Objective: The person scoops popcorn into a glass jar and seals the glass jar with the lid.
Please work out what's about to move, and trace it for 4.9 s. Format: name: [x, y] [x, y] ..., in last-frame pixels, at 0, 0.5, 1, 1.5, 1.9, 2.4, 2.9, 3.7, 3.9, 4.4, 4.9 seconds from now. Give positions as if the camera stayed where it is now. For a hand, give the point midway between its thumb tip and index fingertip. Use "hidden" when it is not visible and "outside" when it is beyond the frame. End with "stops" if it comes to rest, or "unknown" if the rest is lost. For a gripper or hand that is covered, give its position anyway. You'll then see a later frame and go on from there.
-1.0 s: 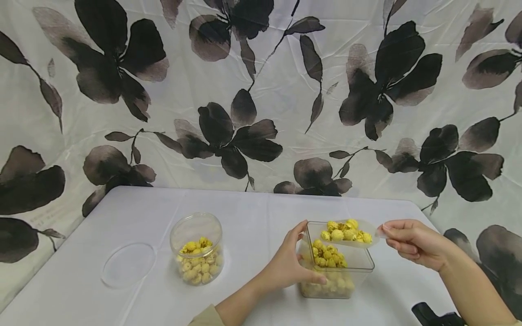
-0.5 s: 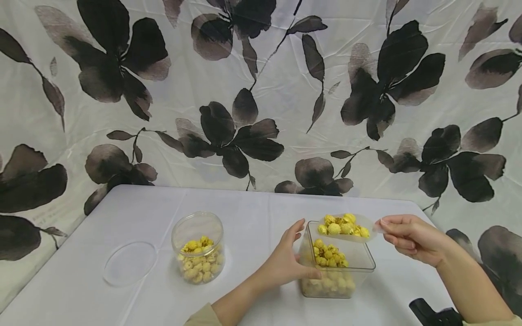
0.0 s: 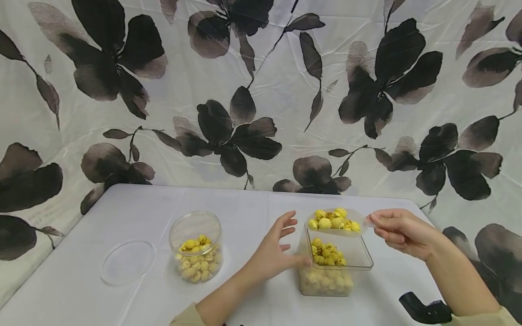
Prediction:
translucent plastic scoop: [338, 223] [328, 218] [309, 212] [288, 210] [271, 210] [250, 208] [228, 212] [215, 220] [212, 221] [206, 224] [219, 215]
left hand: [295, 232] [272, 224] [231, 211] [200, 215] [181, 221] [179, 228] [181, 231] [184, 235] stops
right hand: [360, 221] [350, 216] [331, 209] [310, 208] [295, 205] [275, 203] [251, 203] [233, 207] [229, 206] [219, 210] [240, 205]

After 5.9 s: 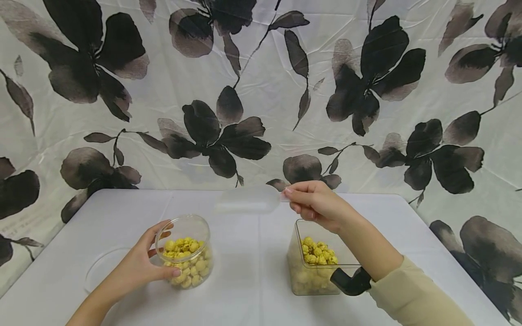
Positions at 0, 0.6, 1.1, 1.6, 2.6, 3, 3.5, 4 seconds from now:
translucent plastic scoop: [250, 200] [273, 197] [293, 198] [311, 202] [339, 216] [342, 226] [333, 242] [327, 246]
left hand: [171, 240] [166, 240] [161, 237] [161, 232] [204, 227] [238, 241] [278, 248] [297, 243]
right hand: [277, 196] [298, 197] [317, 198] [336, 203] [361, 211] [358, 214] [335, 232] [323, 236]

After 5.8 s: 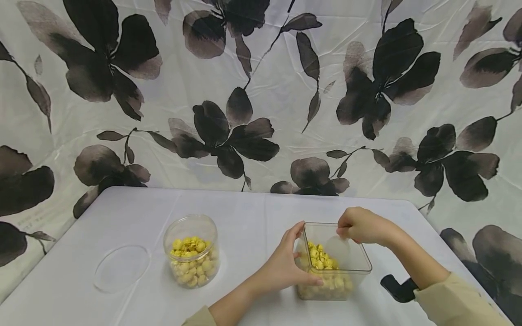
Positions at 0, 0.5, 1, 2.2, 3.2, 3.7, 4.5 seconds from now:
right hand: [336, 235] [334, 236] [336, 238] [336, 252] stops

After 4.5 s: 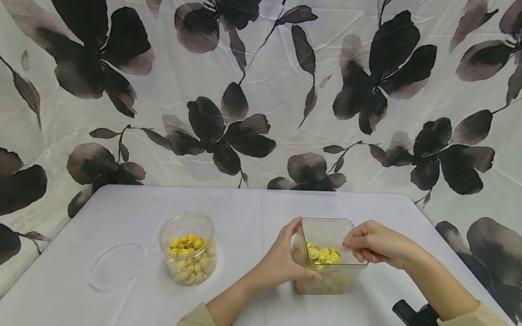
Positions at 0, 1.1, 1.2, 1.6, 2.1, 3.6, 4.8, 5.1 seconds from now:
right hand: [335, 247] [332, 248] [332, 245] [334, 245] [335, 244] [350, 245] [351, 241] [355, 247]

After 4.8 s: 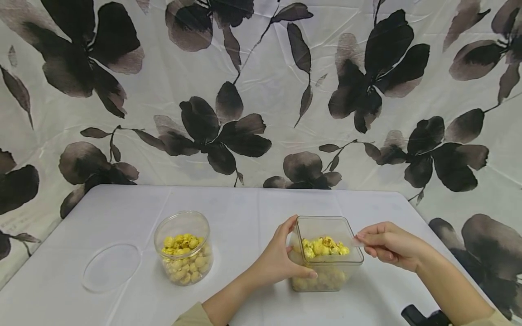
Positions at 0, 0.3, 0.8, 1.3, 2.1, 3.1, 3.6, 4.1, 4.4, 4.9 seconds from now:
translucent plastic scoop: [329, 248] [330, 253] [330, 250] [331, 243] [336, 245] [337, 237] [337, 230] [336, 224] [332, 219] [322, 217]
right hand: [348, 241] [351, 247] [351, 244] [353, 239] [358, 241] [362, 235] [361, 229] [361, 222] [358, 219] [347, 215]

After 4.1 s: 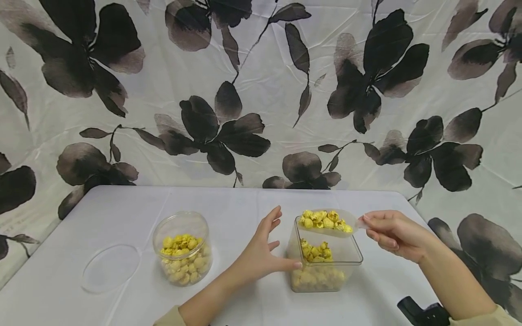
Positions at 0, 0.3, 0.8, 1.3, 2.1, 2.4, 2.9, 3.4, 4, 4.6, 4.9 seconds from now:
translucent plastic scoop: [329, 223] [325, 218] [315, 216] [293, 210] [239, 212] [216, 217] [200, 223] [195, 225] [201, 215] [225, 191] [244, 190]
left hand: [283, 230] [268, 223] [239, 213] [187, 218] [162, 232] [167, 234] [170, 237] stops
right hand: [354, 222] [351, 218] [340, 214] [319, 207] [265, 204] [241, 206] [221, 207] [207, 207] [218, 202] [255, 187] [273, 188]

